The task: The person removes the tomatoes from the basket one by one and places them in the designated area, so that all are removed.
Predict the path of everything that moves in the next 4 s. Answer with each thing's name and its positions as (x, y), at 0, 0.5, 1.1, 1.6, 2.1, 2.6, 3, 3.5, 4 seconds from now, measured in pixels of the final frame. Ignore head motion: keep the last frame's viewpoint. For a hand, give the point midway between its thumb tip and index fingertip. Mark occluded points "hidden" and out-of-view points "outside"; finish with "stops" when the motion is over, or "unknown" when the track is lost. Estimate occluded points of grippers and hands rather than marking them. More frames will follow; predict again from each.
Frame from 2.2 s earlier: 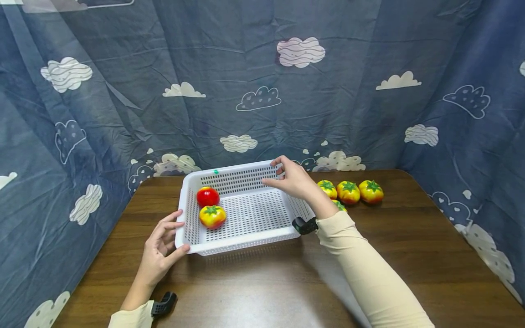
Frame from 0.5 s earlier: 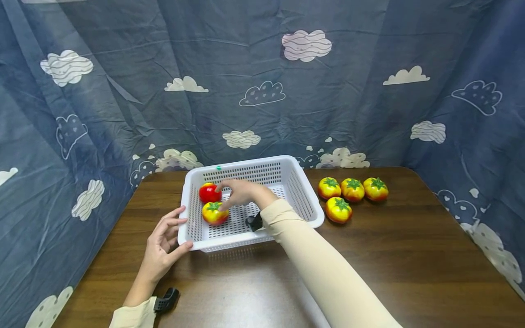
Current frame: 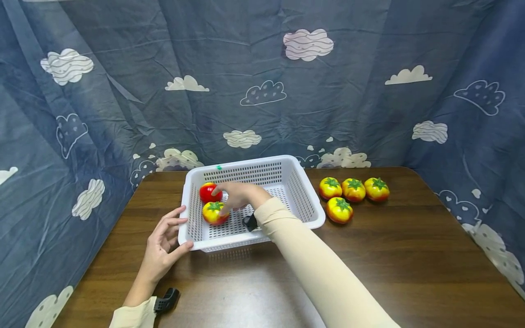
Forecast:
yellow-red tomato with green stem: (215, 213) (215, 213) (215, 213) (215, 215) (218, 212) (225, 203) (233, 199) (246, 199) (260, 199)
right hand: (225, 204) (225, 209) (225, 212) (222, 213) (223, 210) (230, 201) (238, 199) (251, 199) (265, 199)

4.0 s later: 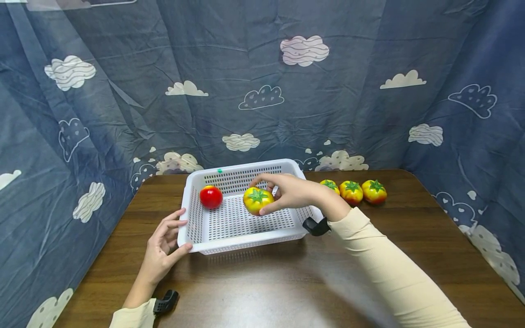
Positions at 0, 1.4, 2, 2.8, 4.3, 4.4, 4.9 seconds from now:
yellow-red tomato with green stem: (258, 200) (313, 195) (339, 198) (356, 205) (365, 211) stops
right hand: (263, 200) (320, 193) (346, 194) (360, 201) (371, 207) stops

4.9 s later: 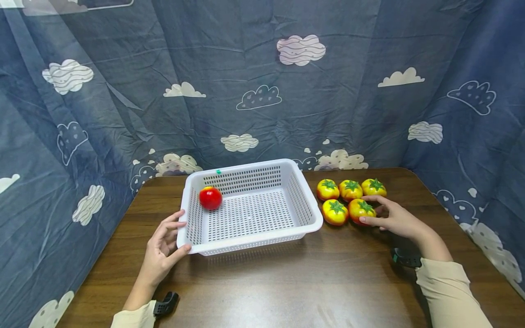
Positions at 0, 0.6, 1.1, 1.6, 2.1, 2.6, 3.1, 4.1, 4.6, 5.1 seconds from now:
right hand: (367, 208) (365, 208) (366, 208) (370, 200) (351, 175) (298, 169) (254, 173) (216, 190) (214, 196) (222, 201)

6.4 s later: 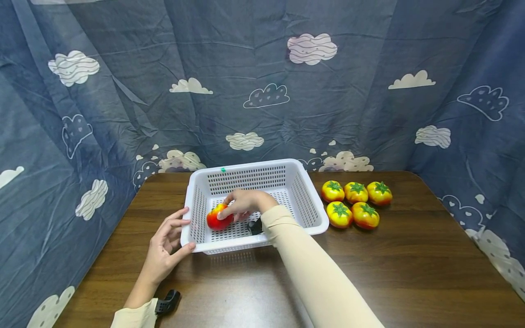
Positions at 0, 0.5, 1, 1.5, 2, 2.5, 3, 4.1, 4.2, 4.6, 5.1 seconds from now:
yellow-red tomato with green stem: (220, 217) (221, 220) (228, 214) (233, 207) (241, 200) (250, 194) (258, 192) (284, 193) (287, 192) (298, 195) (308, 197)
right hand: (230, 214) (232, 219) (239, 215) (243, 207) (250, 201) (259, 197) (267, 194) (293, 193) (296, 194) (306, 196) (315, 197)

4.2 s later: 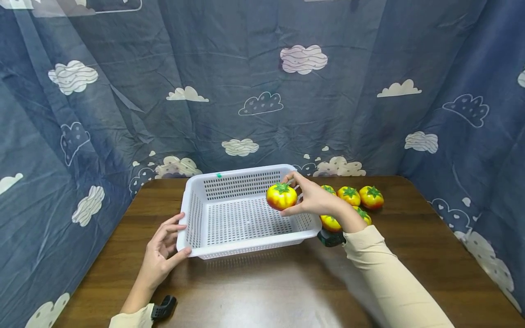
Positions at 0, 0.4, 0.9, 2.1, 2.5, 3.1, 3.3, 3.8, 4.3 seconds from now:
yellow-red tomato with green stem: (281, 196) (291, 199) (301, 200) (343, 201) (359, 207) (377, 213) (382, 215) (391, 220) hidden
right hand: (290, 198) (299, 200) (308, 201) (350, 202) (365, 206) (383, 214) (387, 215) (397, 220) unknown

